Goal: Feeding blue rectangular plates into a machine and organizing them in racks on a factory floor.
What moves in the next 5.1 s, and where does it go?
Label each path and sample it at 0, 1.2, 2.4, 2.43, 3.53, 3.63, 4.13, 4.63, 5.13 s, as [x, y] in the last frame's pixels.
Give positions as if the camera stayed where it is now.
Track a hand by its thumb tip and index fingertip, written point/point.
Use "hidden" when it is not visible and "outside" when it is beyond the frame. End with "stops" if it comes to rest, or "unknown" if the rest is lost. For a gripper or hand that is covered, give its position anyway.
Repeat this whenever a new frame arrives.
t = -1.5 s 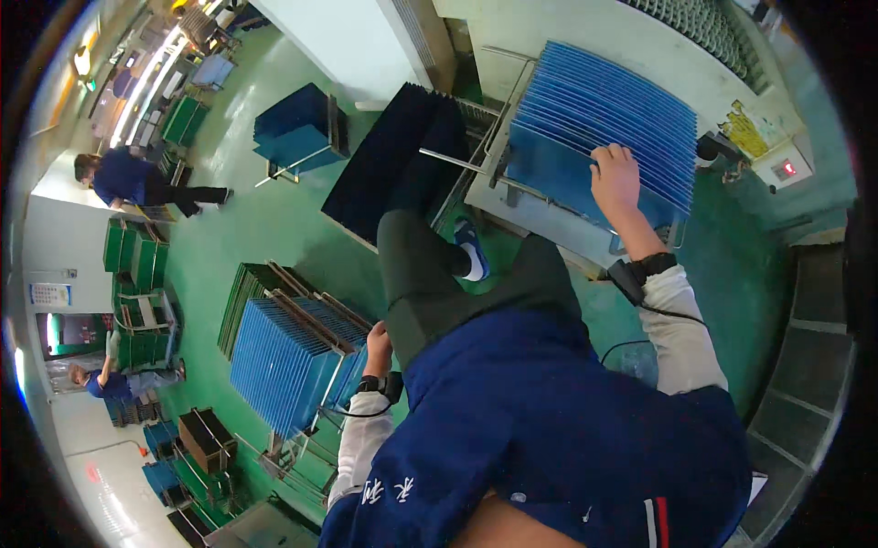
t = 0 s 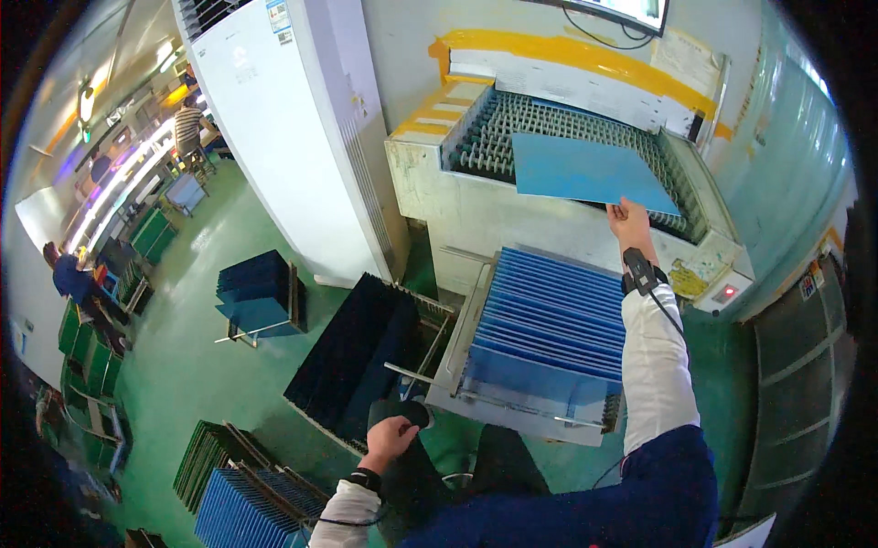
blue rectangular plate: [587, 171] [559, 129] stops
blue rectangular plate: [538, 384] [538, 384] [520, 366] [520, 365] [560, 295] [572, 270] [586, 189] [560, 171] [564, 165]
left hand: [417, 429]/[408, 427] [411, 415]/[402, 417] [414, 406]/[410, 405] [414, 405]/[410, 404] [404, 414]/[399, 416] stops
right hand: [608, 202]/[614, 209] [539, 367]/[539, 349] [545, 345]/[553, 331] [545, 346]/[554, 331] [639, 259]/[637, 245] [655, 247]/[652, 240] [621, 219]/[621, 216] [578, 206]/[585, 200] [565, 194]/[573, 181]

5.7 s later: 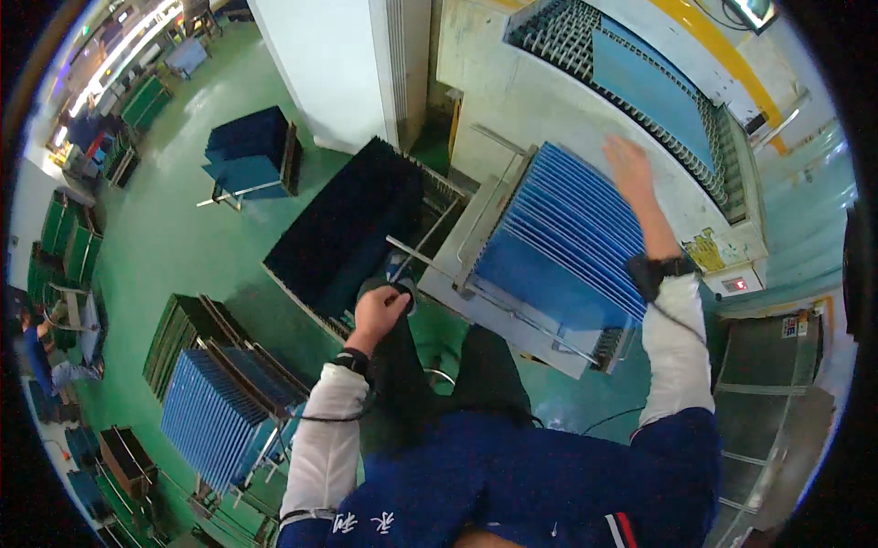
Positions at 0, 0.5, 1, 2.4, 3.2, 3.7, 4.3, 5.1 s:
blue rectangular plate: [549, 288] [549, 288] [549, 288] [659, 174] [643, 127] [643, 90] stops
left hand: [407, 298]/[396, 301] [415, 291]/[407, 292] [419, 288]/[410, 290] [412, 292]/[406, 290] [397, 297]/[387, 300] [403, 296]/[392, 298] [403, 295]/[391, 297] [415, 292]/[405, 291]
right hand: [605, 150]/[610, 138] [565, 274]/[567, 252] [566, 262]/[570, 240] [720, 218]/[726, 214] [668, 189]/[665, 188] [661, 162]/[649, 160] [659, 154]/[648, 149] [569, 281]/[573, 252]

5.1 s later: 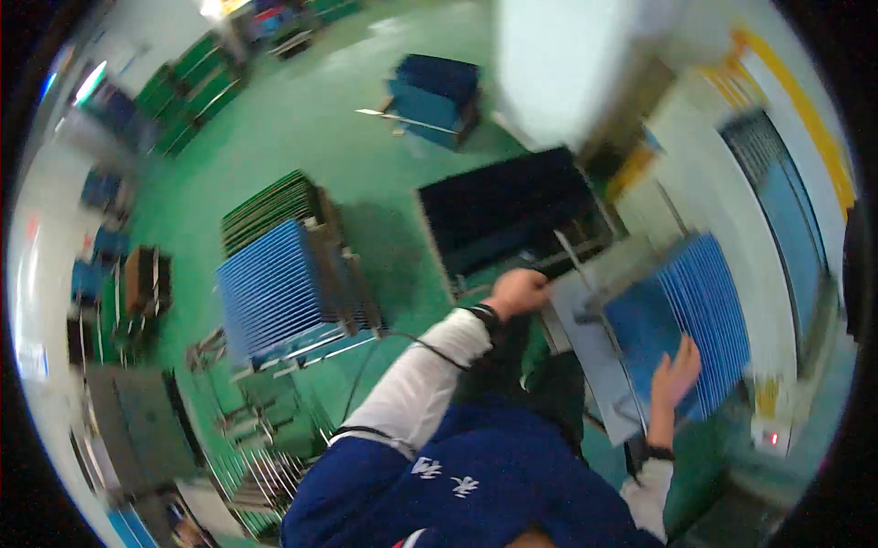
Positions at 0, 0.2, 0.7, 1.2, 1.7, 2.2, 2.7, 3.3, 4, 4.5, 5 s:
blue rectangular plate: [645, 336] [645, 336] [659, 345] [660, 332] [661, 326] [658, 342] [649, 333] [649, 337] [649, 336] stops
left hand: [552, 293]/[542, 287] [554, 291]/[546, 288] [559, 291]/[550, 289] [558, 286]/[549, 285] [558, 289]/[549, 288] [551, 291]/[544, 288] [545, 290]/[533, 287] [535, 288]/[525, 286] [539, 286]/[530, 283] [452, 267]/[443, 265] [419, 271]/[410, 272]
right hand: [670, 358]/[688, 336] [676, 355]/[692, 334] [689, 346]/[699, 340] [689, 342]/[700, 339] [691, 338]/[700, 334] [680, 339]/[692, 332] [677, 335]/[686, 333] [674, 341]/[681, 342] [680, 332]/[691, 326] stops

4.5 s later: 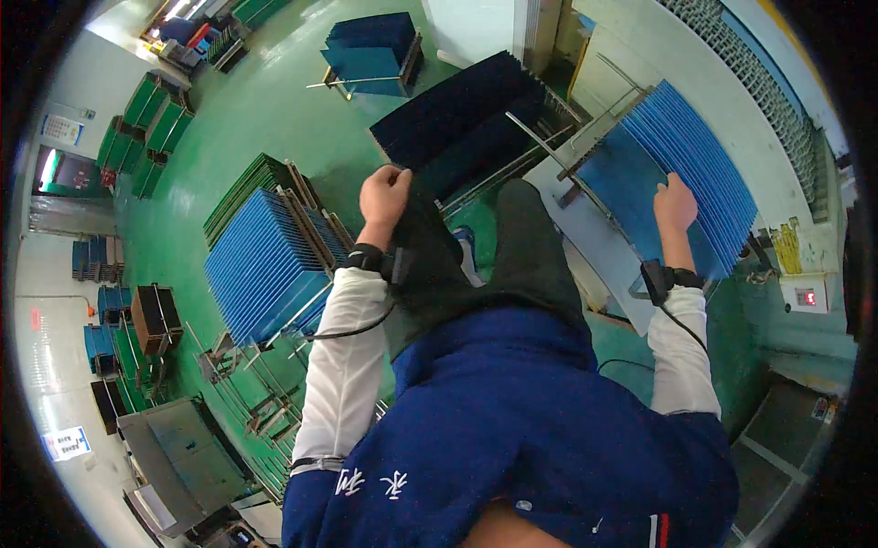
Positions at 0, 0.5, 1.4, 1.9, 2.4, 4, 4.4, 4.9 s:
blue rectangular plate: [634, 199] [637, 193] [630, 198] [632, 197] [633, 198] [702, 149] [784, 79] [767, 72]
left hand: [406, 171]/[399, 174] [378, 187]/[371, 193] [370, 201]/[367, 207] [374, 200]/[373, 207] [380, 189]/[378, 195] [368, 160]/[361, 169] [376, 161]/[370, 169] [378, 165]/[369, 174]
right hand: [660, 185]/[669, 182] [660, 185]/[666, 187] [665, 183]/[674, 178] [670, 187]/[680, 181] [674, 187]/[685, 178] [744, 160]/[758, 152] [810, 170]/[806, 166] [781, 123]/[776, 123]

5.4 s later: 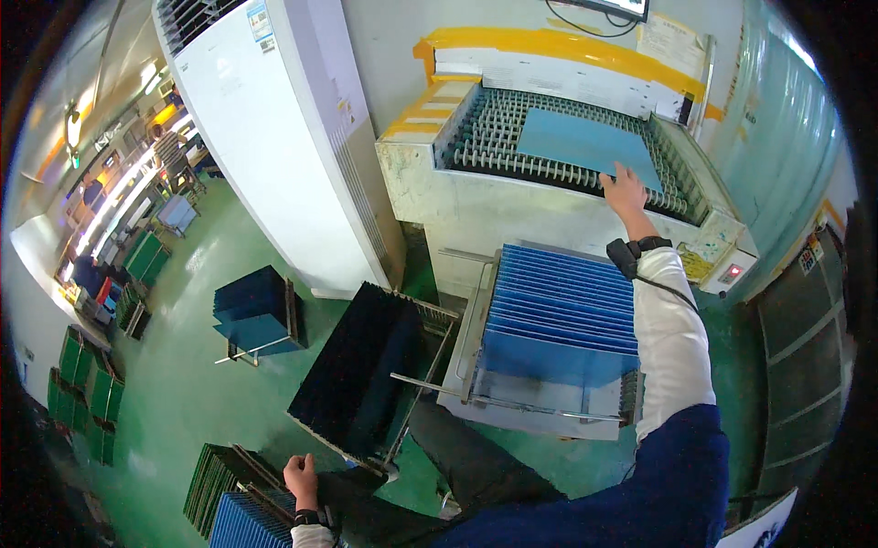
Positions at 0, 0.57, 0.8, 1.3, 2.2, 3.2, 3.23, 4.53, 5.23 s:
blue rectangular plate: [556, 360] [556, 360] [556, 360] [556, 360] [535, 373] [601, 245] [604, 236] [570, 156] [423, 389]
right hand: [604, 178]/[617, 165] [597, 174]/[615, 162] [582, 231]/[594, 208] [570, 368]/[569, 334] [570, 333]/[575, 320] [679, 213]/[678, 207] [680, 218]/[681, 211] [578, 180]/[590, 167] [568, 290]/[569, 264]

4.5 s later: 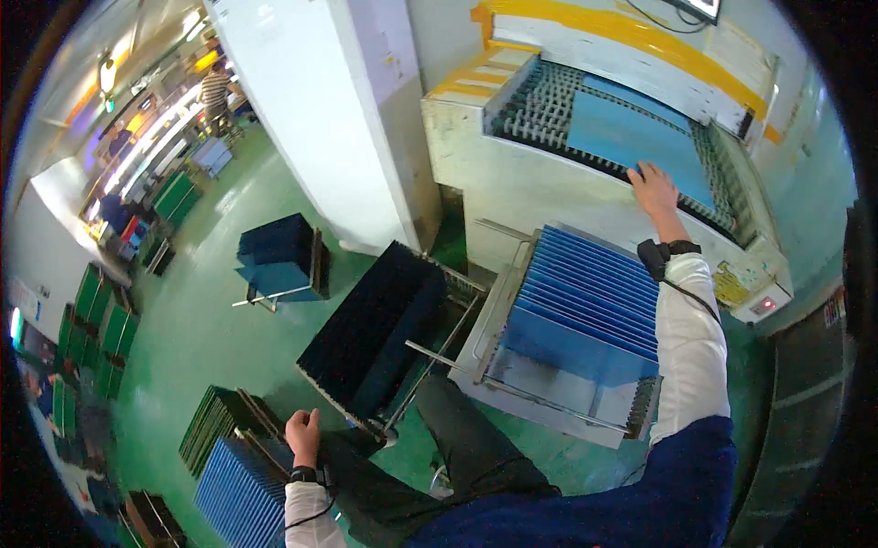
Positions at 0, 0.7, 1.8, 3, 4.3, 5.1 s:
blue rectangular plate: [638, 144] [442, 400] [442, 400] [442, 400] hidden hidden
left hand: [315, 411]/[310, 419] [322, 404]/[319, 412] [321, 403]/[319, 410] [321, 404]/[320, 410] [330, 411]/[324, 412] [332, 411]/[326, 413]
right hand: [629, 172]/[643, 161] [601, 284]/[606, 257] [602, 320]/[604, 303] [596, 323]/[602, 304] [596, 324]/[605, 306] [587, 324]/[604, 315]

